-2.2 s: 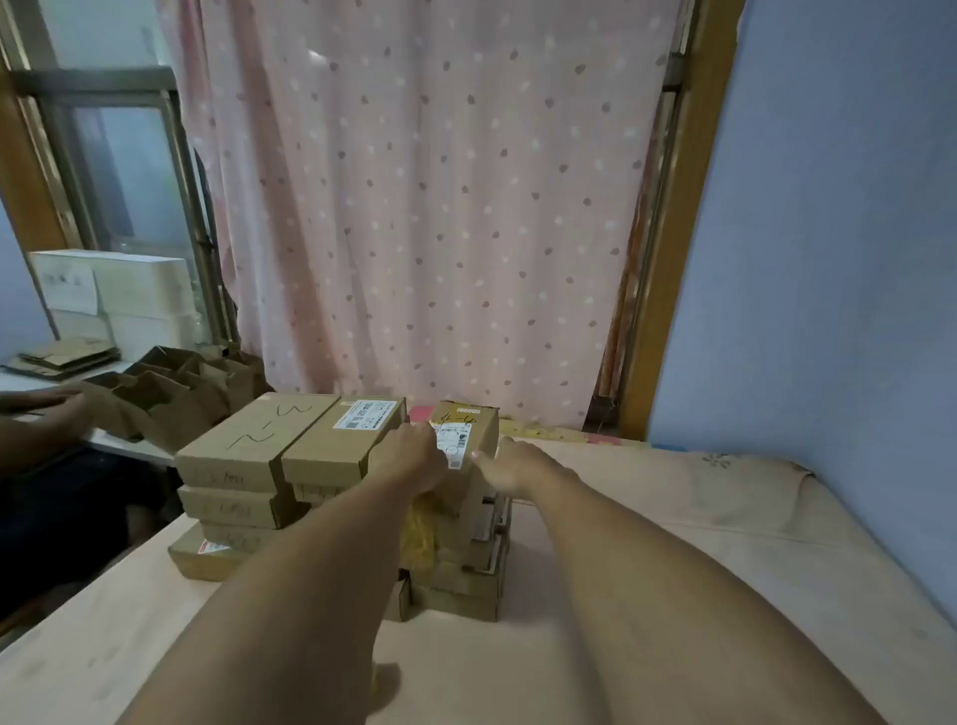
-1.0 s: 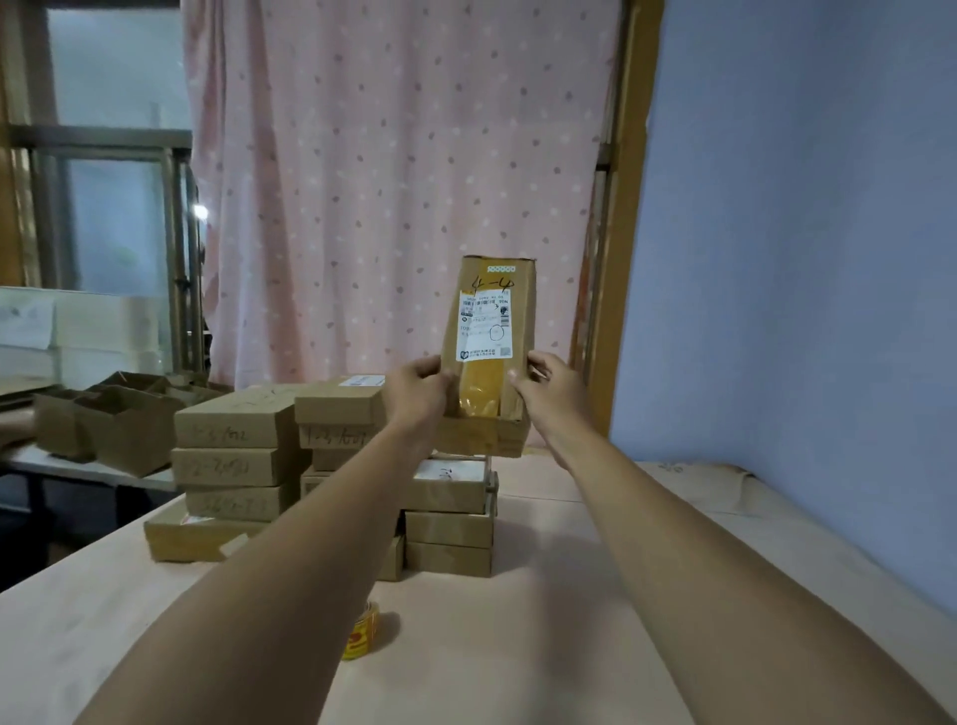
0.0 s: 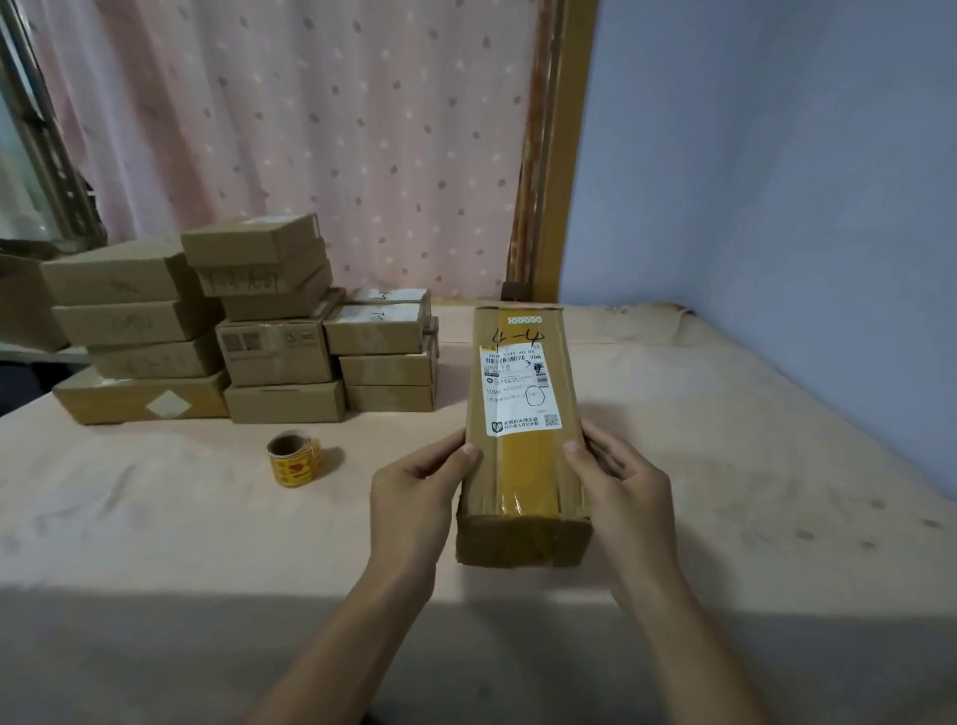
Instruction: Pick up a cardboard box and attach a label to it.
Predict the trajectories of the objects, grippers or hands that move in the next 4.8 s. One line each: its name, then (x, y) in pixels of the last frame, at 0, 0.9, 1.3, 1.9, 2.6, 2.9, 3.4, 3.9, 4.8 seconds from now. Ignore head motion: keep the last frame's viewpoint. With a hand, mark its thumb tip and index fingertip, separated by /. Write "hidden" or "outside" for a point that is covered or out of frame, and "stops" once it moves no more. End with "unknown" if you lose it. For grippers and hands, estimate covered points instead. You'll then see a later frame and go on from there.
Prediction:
long cardboard box with yellow tape, marked 4-4: (522, 433) (499, 468) stops
roll of yellow and red stickers: (293, 459) (293, 459) (299, 457) (388, 390) (428, 380) (437, 383) (426, 389) (407, 400) (390, 460)
yellow and red fragile sticker: hidden hidden hidden hidden hidden hidden (449, 401) (451, 411) (516, 434)
left hand: (468, 449)/(467, 425) (395, 464)/(392, 446) (279, 484)/(277, 454) (383, 430)/(373, 419) (434, 424)/(426, 410) (446, 430)/(434, 418) (435, 429)/(423, 421) (410, 438)/(397, 426) (393, 479)/(384, 450)
right hand: (572, 441)/(575, 417) (565, 458)/(562, 451) (549, 438)/(537, 443) (476, 404)/(472, 387) (453, 419)/(465, 372) (453, 419)/(467, 383) (449, 424)/(460, 400) (490, 409)/(488, 401) (536, 426)/(533, 415)

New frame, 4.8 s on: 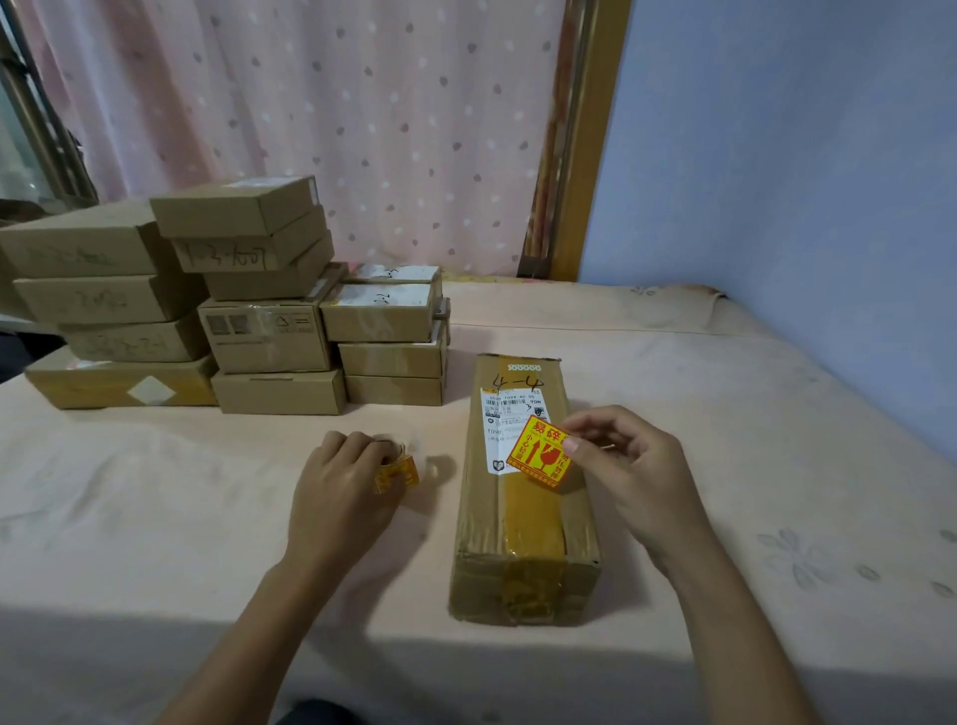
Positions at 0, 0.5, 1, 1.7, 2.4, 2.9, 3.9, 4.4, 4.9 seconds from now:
long cardboard box with yellow tape, marked 4-4: (523, 490) (523, 490) (523, 490) (529, 487) (661, 465) (853, 442) (858, 389) (858, 392) (822, 374)
yellow and red fragile sticker: (543, 451) (531, 444) (531, 451) (532, 454) (649, 430) (858, 418) (878, 367) (889, 368) (898, 369)
left hand: (397, 487)/(387, 454) (506, 440)/(511, 427) (526, 446)/(525, 430) (493, 441)/(478, 414) (651, 491)/(627, 461) (882, 468)/(855, 446) (909, 403)/(897, 398) (876, 407)/(844, 400) (685, 380)/(656, 356)
right hand: (567, 442)/(565, 431) (547, 423)/(544, 416) (541, 427)/(532, 421) (555, 453)/(553, 433) (711, 491)/(721, 459) (941, 466)/(945, 460) (952, 399)/(946, 410) outside (755, 382)/(758, 373)

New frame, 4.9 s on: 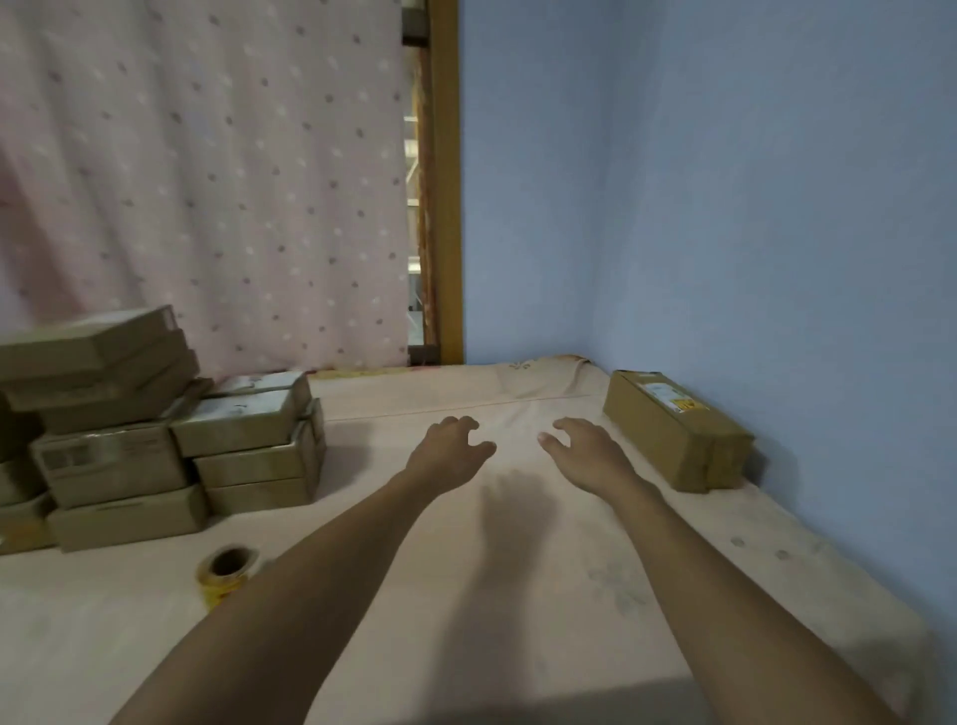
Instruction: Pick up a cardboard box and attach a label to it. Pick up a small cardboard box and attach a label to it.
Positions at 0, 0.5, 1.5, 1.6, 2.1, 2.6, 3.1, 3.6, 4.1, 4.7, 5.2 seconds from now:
roll of yellow and red stickers: (229, 578) (229, 578) (229, 578) (229, 578) (229, 578) (229, 578) (229, 578) (229, 578) (206, 584) (216, 580) (190, 580)
small cardboard box marked 2-2: (236, 422) (236, 422) (232, 419) (230, 420) (225, 414) (263, 406) (350, 499) (345, 546) (333, 546) stops
left hand: (491, 440)/(474, 423) (240, 449)/(224, 427) (207, 444)/(181, 423) (205, 440)/(184, 430) (219, 437)/(200, 427) (228, 444)/(228, 419) (313, 537)/(314, 514) (304, 565)/(319, 551) (178, 605)/(206, 556) (200, 592)/(212, 570) (191, 603)/(196, 571)
right hand: (542, 432)/(554, 423) (298, 421)/(324, 403) (236, 416)/(258, 413) (238, 416)/(260, 417) (244, 434)/(257, 412) (288, 429)/(293, 417) (380, 519)/(379, 511) (377, 549)/(374, 549) (356, 549)/(349, 546) (216, 601)/(229, 558) (185, 602)/(210, 572)

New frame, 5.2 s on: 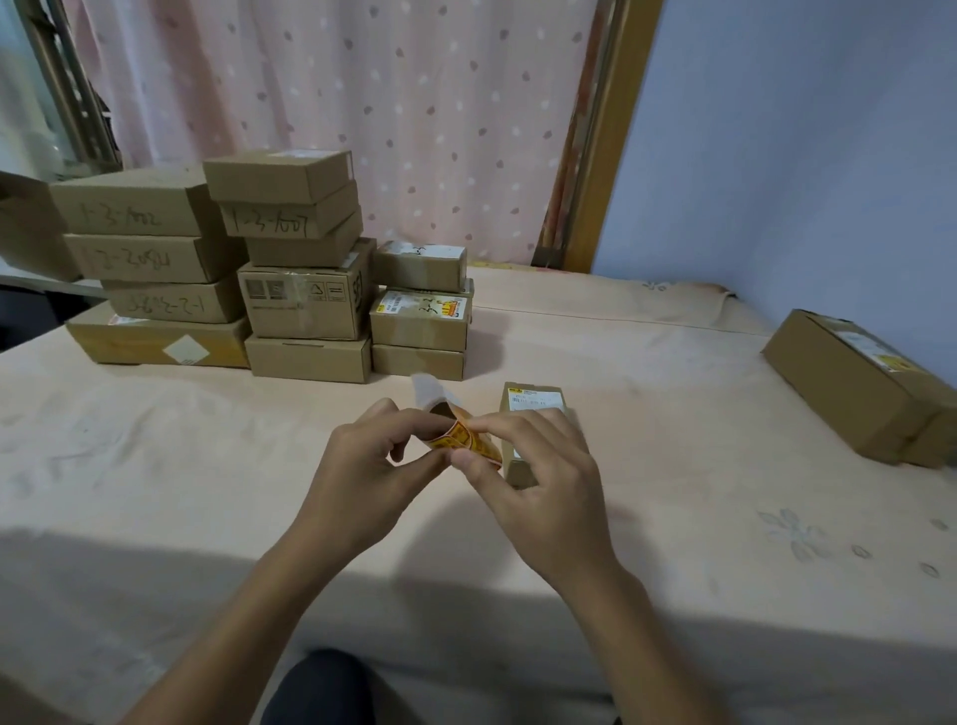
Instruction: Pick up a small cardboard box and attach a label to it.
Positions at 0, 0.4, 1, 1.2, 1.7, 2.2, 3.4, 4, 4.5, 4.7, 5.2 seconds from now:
roll of yellow and red stickers: (456, 429) (472, 429) (417, 434) (423, 440) stops
small cardboard box marked 2-2: (534, 419) (534, 419) (534, 419) (534, 419) (534, 419) (534, 419) (595, 442) (748, 439) (778, 403) (774, 399) (783, 396)
yellow and red fragile sticker: hidden (501, 441) (532, 427) (542, 445) (554, 429) (552, 437) (603, 443) (773, 440) (813, 401) (812, 397) (818, 395)
left hand: (452, 450)/(456, 422) (456, 453)/(465, 421) (407, 453)/(416, 432) (416, 462)/(422, 431) (514, 449)/(519, 440) (546, 452)/(542, 443) (595, 460)/(582, 438) (764, 459)/(764, 445) (804, 414)/(783, 405) (809, 411)/(780, 402) (809, 414)/(776, 406)
right hand: (460, 449)/(473, 426) (514, 436)/(515, 432) (560, 439)/(559, 434) (565, 438)/(565, 439) (569, 422)/(568, 412) (554, 433)/(558, 421) (631, 460)/(633, 453) (809, 472)/(815, 460) (821, 424)/(833, 410) (811, 421)/(836, 410) (817, 434)/(835, 425)

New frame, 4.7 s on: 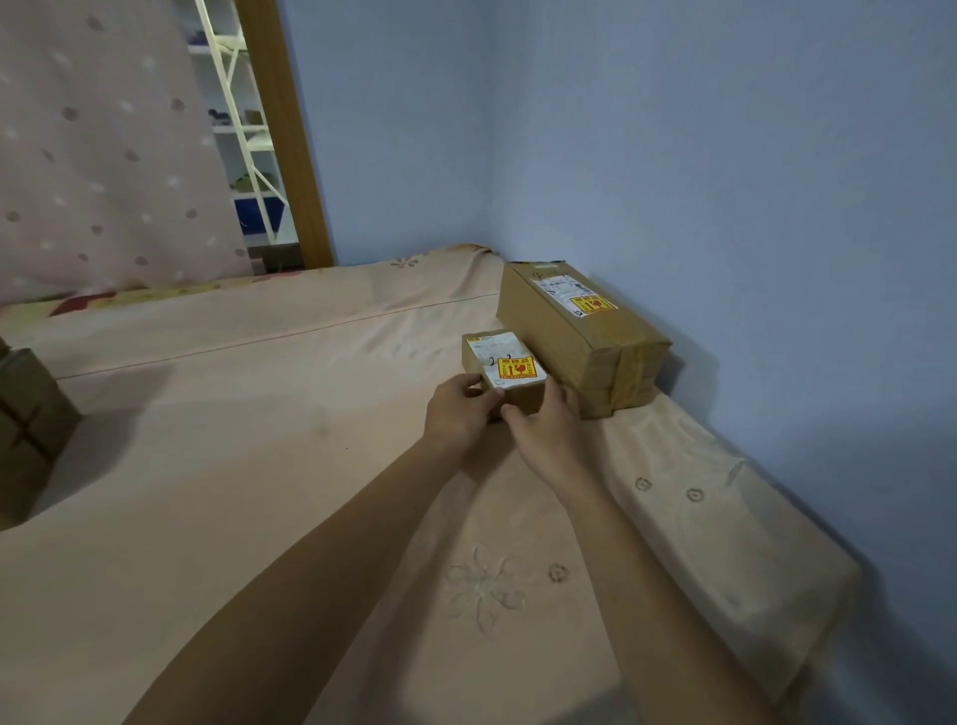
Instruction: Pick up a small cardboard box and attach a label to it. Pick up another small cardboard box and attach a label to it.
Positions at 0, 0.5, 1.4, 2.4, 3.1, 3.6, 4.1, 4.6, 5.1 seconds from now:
left hand: (505, 392)/(491, 382) (503, 398)/(484, 391) outside outside outside outside outside outside outside
right hand: (505, 406)/(538, 377) (513, 419)/(540, 394) (119, 481)/(170, 424) outside outside outside (18, 649)/(65, 596) outside/(38, 721) outside

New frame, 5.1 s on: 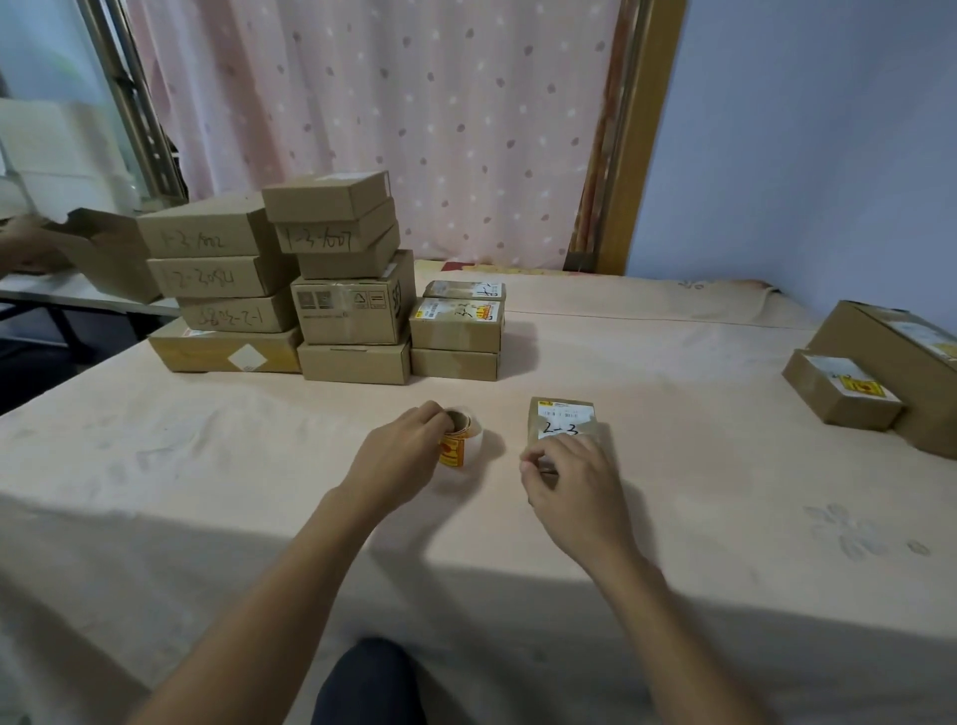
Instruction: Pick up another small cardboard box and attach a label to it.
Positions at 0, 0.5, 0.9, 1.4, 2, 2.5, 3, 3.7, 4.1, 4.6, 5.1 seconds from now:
roll of yellow and red stickers: (458, 438) (496, 410) (498, 408) (482, 410) (459, 434) (458, 435) (457, 435) (457, 435) (457, 435) (457, 435) hidden
small cardboard box marked 2-3: (564, 431) (564, 431) (564, 431) (564, 431) (564, 431) (564, 431) (564, 431) (564, 431) (620, 435) (867, 417) outside
yellow and red fragile sticker: hidden hidden hidden (497, 415) (560, 426) (577, 446) (585, 444) (579, 445) (579, 443) (743, 434) (896, 372)
left hand: (436, 441)/(448, 426) (489, 413)/(488, 406) (482, 419)/(487, 405) (473, 424)/(473, 410) (449, 448)/(455, 436) (495, 443)/(496, 441) (565, 457)/(566, 450) (561, 456)/(564, 450) (561, 450)/(532, 434) (710, 456)/(707, 428) (859, 396)/(883, 369)
right hand: (529, 465)/(529, 468) (495, 429)/(503, 399) (503, 427)/(511, 402) (513, 419)/(510, 411) (583, 426)/(571, 415) (599, 438)/(587, 428) (589, 440)/(581, 429) (593, 442)/(599, 435) (593, 459)/(605, 451) (753, 455)/(762, 463) (912, 406)/(909, 386)

